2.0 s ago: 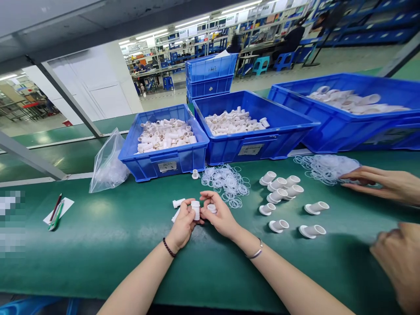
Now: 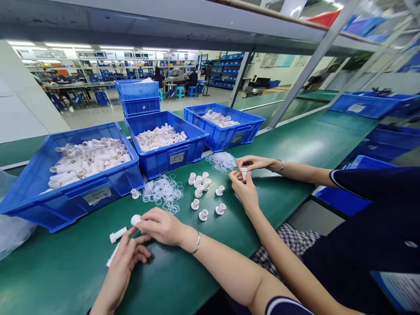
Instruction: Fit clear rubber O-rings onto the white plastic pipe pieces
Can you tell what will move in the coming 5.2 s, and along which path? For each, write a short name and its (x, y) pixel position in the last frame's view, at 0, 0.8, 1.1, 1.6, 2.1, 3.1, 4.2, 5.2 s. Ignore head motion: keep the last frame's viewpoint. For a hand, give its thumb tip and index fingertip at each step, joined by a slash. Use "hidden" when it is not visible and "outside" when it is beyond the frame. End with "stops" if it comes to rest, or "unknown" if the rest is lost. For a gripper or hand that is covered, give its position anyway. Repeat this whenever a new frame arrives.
white plastic pipe piece: (136, 220) (190, 198) (206, 198) stops
white plastic pipe piece: (152, 225) (205, 197) (220, 190) stops
white plastic pipe piece: (118, 234) hidden hidden hidden (131, 242) (132, 241) hidden (145, 241)
white plastic pipe piece: (113, 255) (130, 244) (128, 244) (129, 242) (119, 252) (124, 240) (128, 238) (132, 242)
left hand: (136, 238)/(141, 227) (130, 245)/(137, 235) (129, 243)/(135, 234) (132, 242)/(136, 235) (129, 236)/(130, 232) (116, 231)/(128, 232) (133, 234)/(132, 225) (138, 245)/(138, 233)
right hand: (144, 229)/(138, 227) (194, 206)/(189, 194) (218, 195)/(217, 186) (216, 194)/(215, 185) (206, 197)/(207, 190) (130, 245)/(123, 238) (150, 209)/(149, 210) (131, 230)/(137, 232)

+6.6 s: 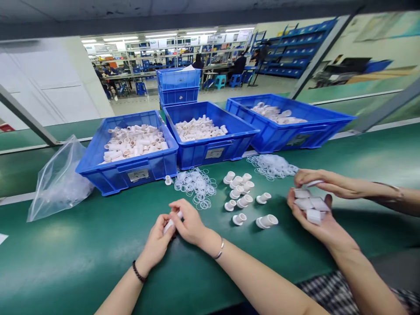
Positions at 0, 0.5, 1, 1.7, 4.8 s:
white plastic pipe piece: (178, 215) (169, 225) hidden hidden hidden
white plastic pipe piece: (169, 226) (162, 212) (168, 208) (230, 178) hidden
left hand: (175, 223)/(175, 220) (165, 216)/(162, 209) (165, 212)/(169, 208) (169, 216)/(172, 215) unknown
right hand: (174, 211)/(171, 206) (162, 235)/(164, 219) (177, 212)/(173, 210) (226, 181)/(229, 180) (405, 242)/(349, 208)

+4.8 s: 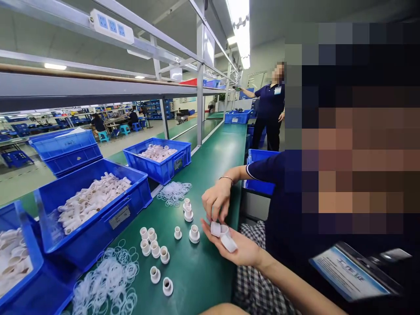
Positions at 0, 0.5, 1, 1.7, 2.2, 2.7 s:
right hand: (224, 225)/(201, 219) (236, 238)/(209, 235) outside outside outside (91, 314)/(84, 313)

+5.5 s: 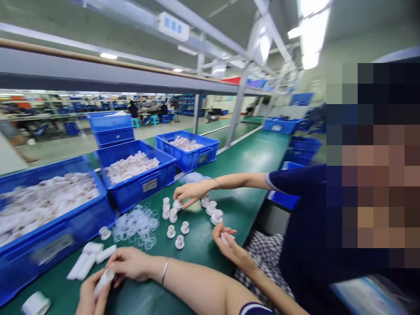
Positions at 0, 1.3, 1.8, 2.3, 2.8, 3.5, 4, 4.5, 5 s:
white plastic pipe piece: (104, 282) (96, 283) (97, 279) (86, 292) (169, 223) stops
white plastic pipe piece: hidden (78, 284) (91, 277) (104, 271) hidden hidden hidden hidden hidden
white plastic pipe piece: (35, 305) (35, 305) (35, 305) outside outside (110, 297) (108, 288) (101, 281) (79, 298)
white plastic pipe piece: hidden hidden hidden hidden (126, 259) (126, 259) (126, 259) (113, 268) (98, 280)
left hand: (106, 281)/(105, 270) (91, 270)/(101, 274) (83, 274)/(96, 271) unknown
right hand: (103, 271)/(106, 271) (99, 272)/(101, 269) (96, 293)/(96, 270) (102, 277)/(99, 268) (167, 225)/(165, 217) (169, 225)/(162, 220) (132, 236)/(130, 236) (114, 268)/(110, 273) (109, 268)/(107, 272)

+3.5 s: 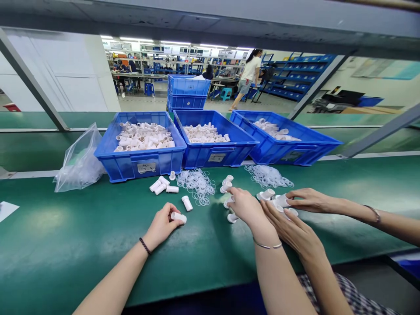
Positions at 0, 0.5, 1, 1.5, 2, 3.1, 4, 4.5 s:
white plastic pipe piece: (178, 217) (178, 211) (175, 203) (165, 204) (165, 204) (162, 203) (167, 203) hidden
white plastic pipe piece: (187, 203) (187, 203) (181, 203) (174, 202) (174, 206) (171, 204) (201, 188) (194, 194)
left hand: (181, 221)/(178, 214) (180, 213)/(179, 207) (176, 202)/(173, 202) (177, 204)/(172, 200) (179, 209)/(172, 204) (172, 200)/(170, 199) (168, 199)/(169, 201) unknown
right hand: (231, 200)/(225, 192) (195, 189)/(193, 189) (181, 202)/(178, 204) (182, 200)/(180, 201) (181, 201)/(179, 203) (176, 201)/(172, 203) (195, 187)/(195, 188) (189, 195)/(189, 196)

